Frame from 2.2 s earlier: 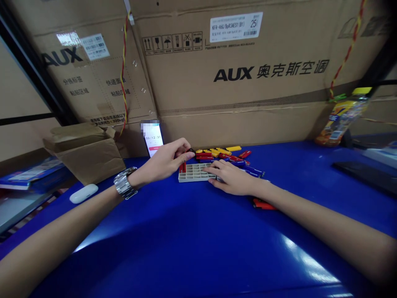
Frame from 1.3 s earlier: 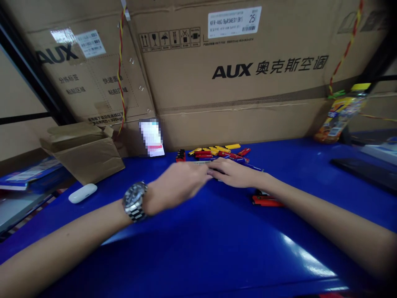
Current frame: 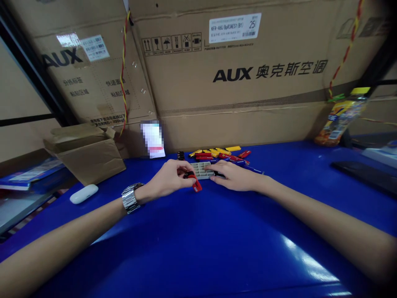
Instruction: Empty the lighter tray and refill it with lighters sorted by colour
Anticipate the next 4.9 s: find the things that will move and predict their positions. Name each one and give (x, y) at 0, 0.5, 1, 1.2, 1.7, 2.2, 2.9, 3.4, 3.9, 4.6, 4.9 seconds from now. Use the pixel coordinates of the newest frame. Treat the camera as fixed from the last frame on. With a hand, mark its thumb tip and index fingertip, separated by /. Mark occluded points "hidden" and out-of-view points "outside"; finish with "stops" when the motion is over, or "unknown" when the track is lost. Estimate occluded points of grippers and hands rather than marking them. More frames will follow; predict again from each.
grey lighter tray: (200, 171) (200, 171) (200, 171) (200, 171) (200, 171) (200, 171) (200, 171) (200, 171) (192, 172) (178, 175) (176, 175)
orange lighter: (194, 182) (190, 172) (179, 171) (179, 170) (181, 171) (180, 164) (178, 166) (175, 171) stops
red lighter: (203, 155) (203, 155) (203, 155) (203, 155) (203, 155) (203, 155) (203, 155) (203, 155) (203, 155) (199, 153) (196, 151)
left hand: (197, 181)/(196, 179) (196, 169)/(193, 173) (191, 167)/(181, 178) (192, 168)/(181, 177) (193, 171)/(181, 180) (189, 161)/(187, 164) (175, 165)/(174, 168) (176, 176)/(168, 179) (188, 175)/(183, 156) (184, 178)/(179, 164) (184, 178)/(179, 163)
right hand: (211, 178)/(203, 171) (211, 178)/(202, 171) (211, 178)/(202, 170) (211, 178)/(202, 170) (211, 177)/(203, 169) (211, 177)/(202, 170) (210, 178)/(202, 170) (211, 178)/(202, 170) (208, 181)/(202, 173) (195, 155)/(199, 158) (193, 147)/(193, 151)

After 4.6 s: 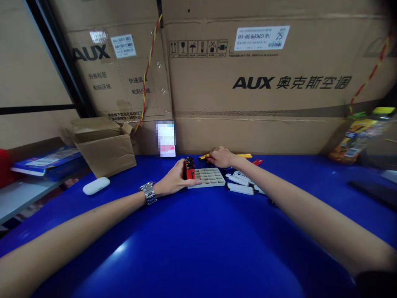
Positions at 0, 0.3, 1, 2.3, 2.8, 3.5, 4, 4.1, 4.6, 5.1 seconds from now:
red lighter: (212, 156) (213, 154) (224, 164) (218, 160) (203, 162) (199, 164) stops
red lighter: (217, 163) (217, 163) (217, 163) (217, 163) (217, 163) (217, 163) (214, 164) (214, 164) (217, 154) (221, 160)
right hand: (208, 159)/(212, 162) (210, 150)/(209, 154) (211, 162)/(222, 170) (210, 157)/(209, 153) (199, 152)/(202, 152) (205, 151)/(205, 157) (210, 166)/(214, 164) (211, 165)/(213, 163) (213, 151)/(215, 156) (220, 144)/(219, 163)

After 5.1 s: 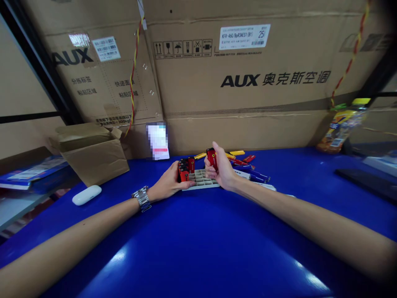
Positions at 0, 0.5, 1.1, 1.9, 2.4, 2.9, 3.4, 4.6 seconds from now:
red lighter: (212, 159) (214, 161) (214, 160) (192, 167) stops
red lighter: hidden hidden hidden hidden hidden hidden (228, 159) (207, 163)
right hand: (210, 144)/(210, 162) (214, 150)/(215, 163) (214, 148)/(212, 162) (195, 165)/(192, 163) (200, 164)/(192, 159) (208, 155)/(203, 155) (225, 161)/(234, 163) (203, 151)/(202, 162)

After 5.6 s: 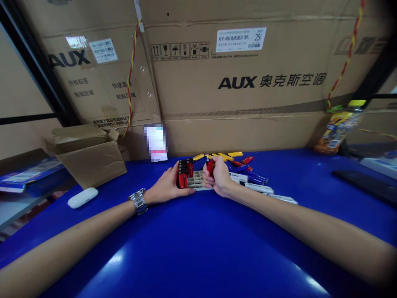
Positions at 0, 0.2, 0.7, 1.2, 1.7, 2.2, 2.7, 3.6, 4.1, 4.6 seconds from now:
red lighter: (211, 167) (211, 167) (203, 166) (190, 170) stops
red lighter: (238, 164) (238, 164) (238, 164) (238, 164) (238, 164) (237, 163) (236, 162) (205, 164) (211, 165) (211, 165)
right hand: (210, 158)/(210, 171) (210, 157)/(209, 172) (203, 151)/(201, 162) (190, 167)/(189, 168) (192, 171)/(199, 177) (216, 157)/(217, 159) (234, 164)/(240, 164) (198, 156)/(199, 163) (209, 154)/(209, 168) (211, 155)/(209, 167)

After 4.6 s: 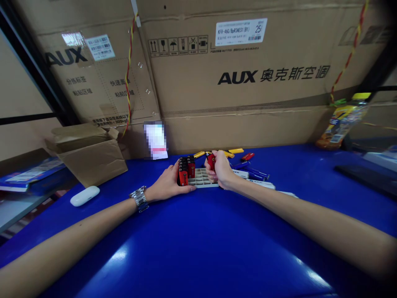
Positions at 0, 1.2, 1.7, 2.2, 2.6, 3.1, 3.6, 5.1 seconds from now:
red lighter: (212, 161) (191, 172) (191, 173) (191, 173) (191, 173) (191, 173) (191, 173) hidden
red lighter: (247, 156) (247, 156) (247, 156) (244, 152) (220, 146) (209, 163) (212, 159) (191, 174)
right hand: (211, 151)/(209, 164) (191, 170)/(196, 172) unknown

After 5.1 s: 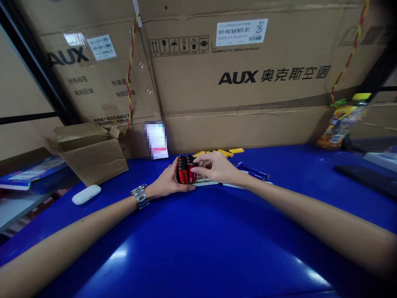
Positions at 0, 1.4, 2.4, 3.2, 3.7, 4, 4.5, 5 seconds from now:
white lighter: (232, 185) (211, 163) (212, 161) (215, 160) (214, 159) (214, 159) (206, 165) (199, 164)
right hand: (191, 170)/(193, 172) (209, 154)/(213, 160) (209, 146)/(204, 162) (215, 149)/(214, 161) (214, 149)/(213, 161) (213, 148)/(212, 160) (200, 154)/(204, 164) (201, 156)/(200, 163)

